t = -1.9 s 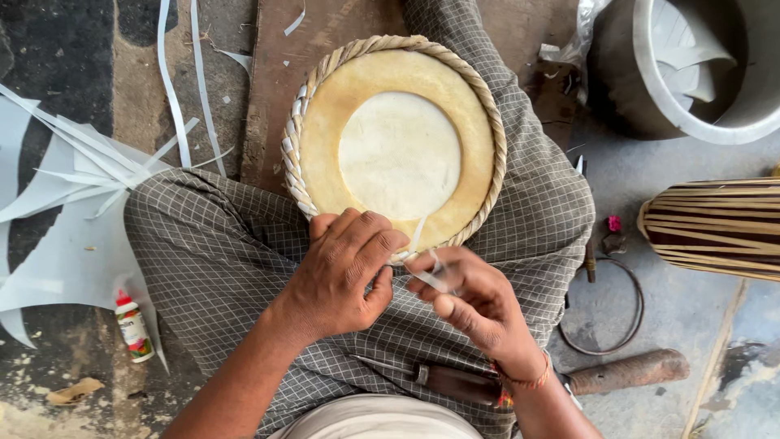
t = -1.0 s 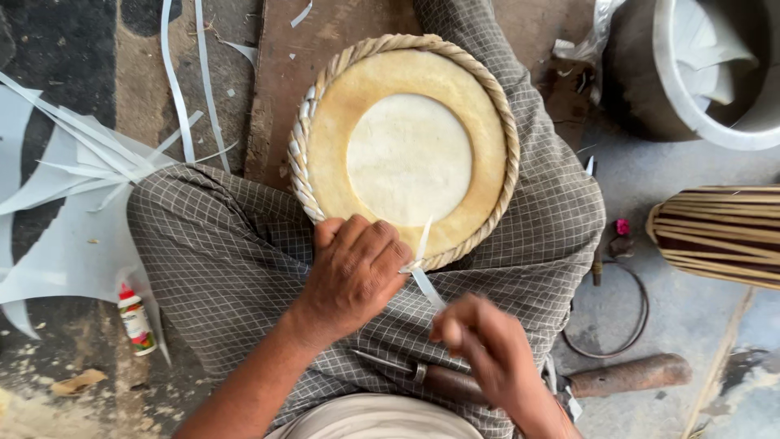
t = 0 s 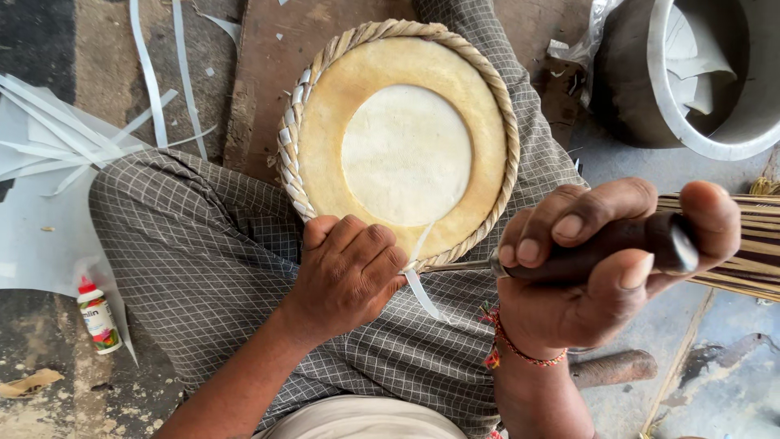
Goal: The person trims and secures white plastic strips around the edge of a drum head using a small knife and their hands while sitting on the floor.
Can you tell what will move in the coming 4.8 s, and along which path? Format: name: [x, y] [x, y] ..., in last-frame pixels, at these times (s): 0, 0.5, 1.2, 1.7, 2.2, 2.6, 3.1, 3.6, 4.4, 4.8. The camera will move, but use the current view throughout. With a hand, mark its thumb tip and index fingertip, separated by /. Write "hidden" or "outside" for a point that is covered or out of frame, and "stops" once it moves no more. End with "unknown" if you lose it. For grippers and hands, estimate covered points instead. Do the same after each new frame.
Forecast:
wooden-handled awl: [555, 259] [461, 145] [529, 294] [482, 337] [441, 337] [417, 328] [430, 366] [430, 366] [430, 350] [425, 346]
white plastic lacing strip: [414, 278] [414, 278] [414, 278] [414, 278] [414, 278] [414, 278] [470, 282] [453, 292] [440, 273] [436, 271]
left hand: [406, 282]/[403, 259] [408, 268]/[396, 258] [406, 275]/[400, 257] [406, 275]/[400, 257] [401, 280]/[398, 258] [404, 280]/[398, 258] [435, 259]/[432, 253] [444, 309]/[427, 301] [417, 253]/[404, 255] [418, 251]/[406, 254]
right hand: [638, 264]/[673, 217] [434, 132]/[484, 101] [547, 352]/[508, 287] [477, 368]/[477, 312] [434, 360]/[444, 312] [420, 340]/[415, 295] [503, 282]/[459, 284] [456, 304]/[439, 286] [415, 370]/[423, 310] [420, 369]/[419, 309]

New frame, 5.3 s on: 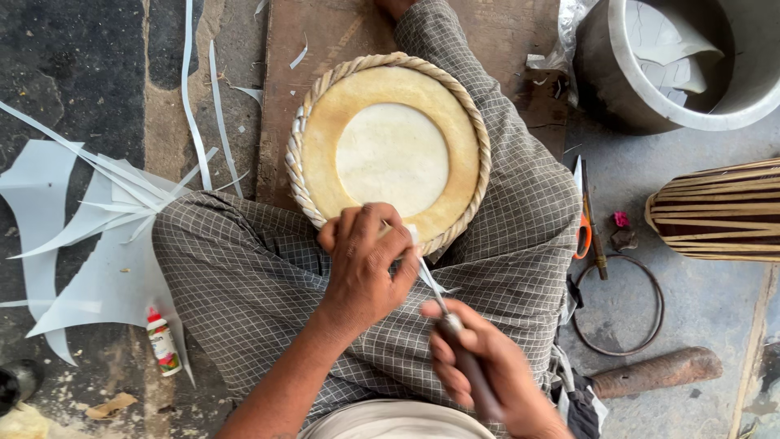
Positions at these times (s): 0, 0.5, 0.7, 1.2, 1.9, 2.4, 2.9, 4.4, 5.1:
metal drum with hide head: [388, 154] [381, 158] [378, 153] [381, 153] [393, 161] [388, 157] [372, 140] [365, 133] [386, 142]
wooden-handled awl: [455, 332] [459, 379] [459, 379] [459, 379] [464, 393] [465, 234] [447, 226] [422, 216] [423, 240]
white plastic lacing strip: [420, 259] [407, 267] [401, 260] [401, 260] [425, 213] [402, 95] [388, 97] [371, 65] [424, 139]
left hand: [415, 250]/[408, 246] [386, 266]/[398, 247] [392, 263]/[393, 242] [387, 255]/[391, 240] [410, 196]/[395, 179] [404, 128]/[382, 131] [422, 165]/[379, 123] [402, 137]/[357, 125] [420, 178]/[400, 167]
right hand: [441, 370]/[434, 322] [447, 283]/[448, 278] [423, 270]/[427, 271] [430, 256]/[424, 271] [481, 424]/[460, 375] [467, 276]/[478, 223] [454, 263]/[464, 209] [442, 225]/[425, 199] [411, 260]/[427, 217]

